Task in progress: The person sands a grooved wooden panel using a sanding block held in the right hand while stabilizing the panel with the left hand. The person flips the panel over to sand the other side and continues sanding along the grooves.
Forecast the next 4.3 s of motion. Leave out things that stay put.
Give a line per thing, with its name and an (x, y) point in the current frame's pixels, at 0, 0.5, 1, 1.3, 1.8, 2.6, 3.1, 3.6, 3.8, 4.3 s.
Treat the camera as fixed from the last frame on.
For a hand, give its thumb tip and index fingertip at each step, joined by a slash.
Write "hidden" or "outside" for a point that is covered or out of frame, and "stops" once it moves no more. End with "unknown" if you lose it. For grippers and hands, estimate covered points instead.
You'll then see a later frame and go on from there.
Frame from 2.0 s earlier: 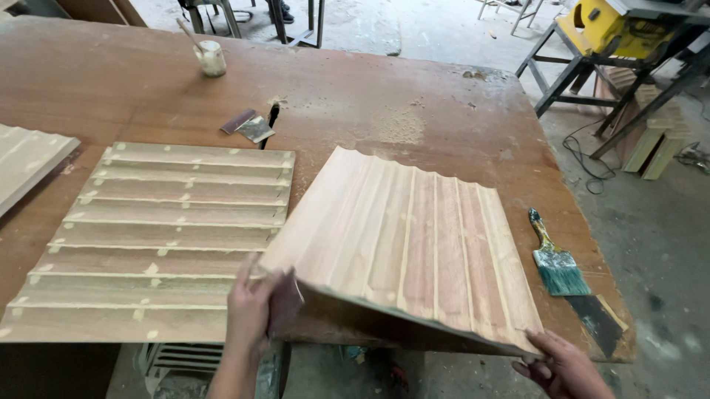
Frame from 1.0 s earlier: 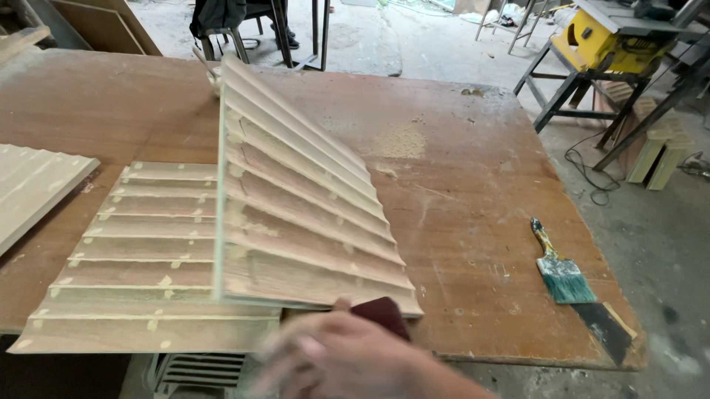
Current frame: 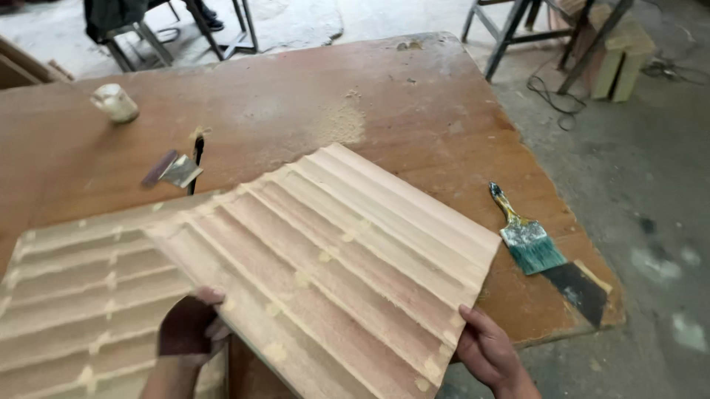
partly sanded grooved wooden panel: (333, 260) (377, 264) (366, 261) (369, 256) (369, 256) (352, 261) (353, 258) (361, 258) (357, 254) (359, 250)
folded maroon sandpaper block: (184, 327) (272, 278) (280, 318) (361, 382) (437, 324) (431, 317) (423, 300) (415, 284) (424, 320) (417, 298)
left hand: (221, 302)/(208, 321) (273, 242)/(274, 256) (285, 279)/(269, 285) (366, 340)/(358, 329) (351, 280)/(325, 252) (357, 283)/(331, 256) (359, 279)/(331, 250) (376, 254)/(351, 229) stops
right hand: (460, 314)/(442, 303) (434, 351)/(441, 356) (411, 366)/(410, 385) (400, 386)/(394, 355) (441, 338)/(423, 307) (403, 353)/(421, 302) (389, 332)/(411, 286) (384, 308)/(406, 271) (388, 358)/(415, 309) (377, 336)/(408, 291)

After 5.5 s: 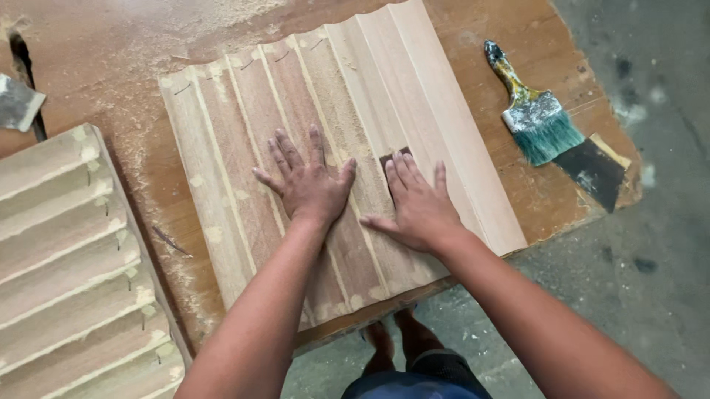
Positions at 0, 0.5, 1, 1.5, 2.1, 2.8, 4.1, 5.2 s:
partly sanded grooved wooden panel: (335, 158) (340, 159) (337, 152) (336, 159) (343, 158) (333, 144) (337, 156) (334, 154)
folded maroon sandpaper block: (402, 177) (409, 183) (418, 208) (437, 253) (422, 204) (444, 250) (437, 243) (406, 176)
right hand: (365, 235)/(391, 172) (373, 250)/(395, 181) (384, 281)/(402, 200) (392, 308)/(417, 228) (378, 260)/(406, 185) (401, 299)/(424, 227) (401, 300)/(418, 218) (376, 243)/(392, 164)

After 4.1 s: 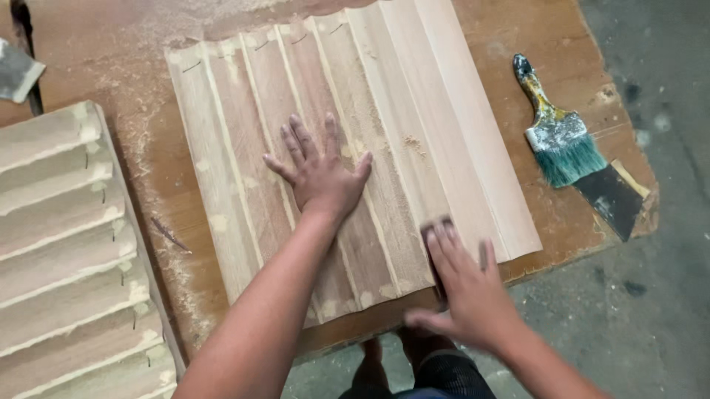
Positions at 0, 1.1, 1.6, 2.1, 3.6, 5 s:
partly sanded grooved wooden panel: (347, 153) (344, 151) (343, 145) (343, 144) (374, 153) (376, 146)
folded maroon sandpaper block: (443, 253) (417, 180) (418, 167) (428, 182) (431, 200) (419, 183)
left hand: (368, 151)/(327, 112) (368, 148)/(328, 111) (368, 149)/(330, 110) (369, 148)/(330, 110) (452, 232)/(435, 181) (494, 191)/(426, 166)
right hand: (401, 308)/(425, 225) (380, 247)/(403, 166) (374, 240)/(406, 162) (391, 258)/(414, 177) (427, 82)/(439, 50) (408, 92)/(418, 60)

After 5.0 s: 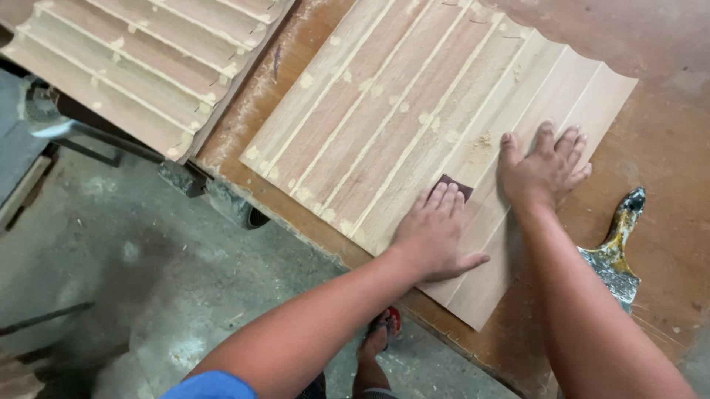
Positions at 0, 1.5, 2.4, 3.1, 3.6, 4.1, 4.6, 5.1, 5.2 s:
partly sanded grooved wooden panel: (442, 135) (442, 131) (445, 131) (445, 124) (436, 129) (443, 126) (447, 127) (448, 127) (455, 125)
folded maroon sandpaper block: (445, 197) (410, 243) (418, 232) (450, 186) (458, 178) (463, 173) (466, 166) (435, 210) (412, 242)
left hand: (490, 258)/(464, 194) (461, 311)/(434, 234) (464, 306)/(441, 221) (481, 275)/(465, 191) (488, 266)/(470, 184) (496, 264)/(480, 177) (498, 256)/(480, 171) (467, 300)/(454, 210) (449, 333)/(440, 233)
right hand: (510, 133)/(546, 123) (510, 136)/(544, 124) (506, 136)/(545, 123) (519, 138)/(543, 127) (535, 146)/(556, 124) (533, 146)/(550, 126) (528, 146)/(545, 128) (524, 145)/(540, 129) (529, 144)/(544, 126)

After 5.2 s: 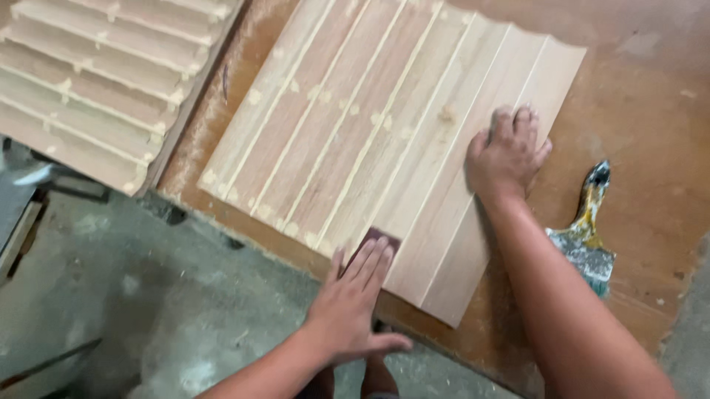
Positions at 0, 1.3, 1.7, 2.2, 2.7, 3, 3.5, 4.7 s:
folded maroon sandpaper block: (372, 253) (400, 199) (389, 229) (404, 202) (406, 194) (396, 211) (411, 181) (387, 240)
left hand: (421, 342)/(396, 241) (448, 285)/(413, 197) (441, 312)/(405, 218) (450, 285)/(413, 197) (448, 280)/(415, 191) (446, 291)/(411, 199) (456, 266)/(426, 179) (422, 305)/(407, 219)

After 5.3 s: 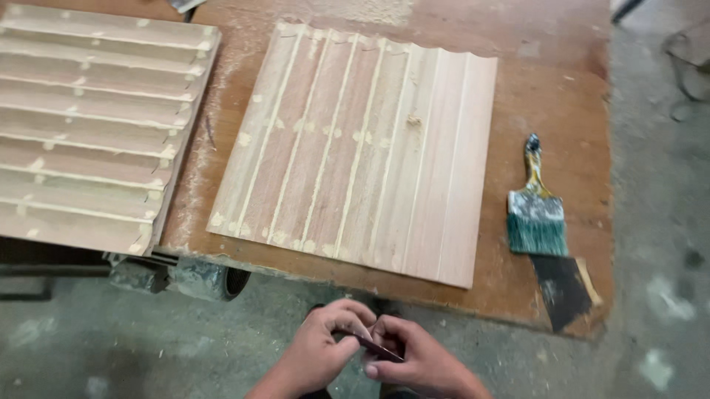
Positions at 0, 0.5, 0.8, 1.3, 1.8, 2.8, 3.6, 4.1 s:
folded maroon sandpaper block: (377, 348) (321, 327) (378, 286) (391, 259) (391, 273) (395, 255) (391, 274) (389, 253)
left hand: (350, 340)/(364, 343) (324, 302)/(331, 275) (357, 229)/(345, 187) (376, 191)/(357, 151) stops
right hand: (368, 358)/(378, 338) (317, 346)/(321, 338) (359, 301)/(378, 272) (371, 276)/(390, 249) (370, 297)/(389, 256) (376, 286)/(390, 246) (370, 297)/(389, 256) (342, 262)/(388, 237)

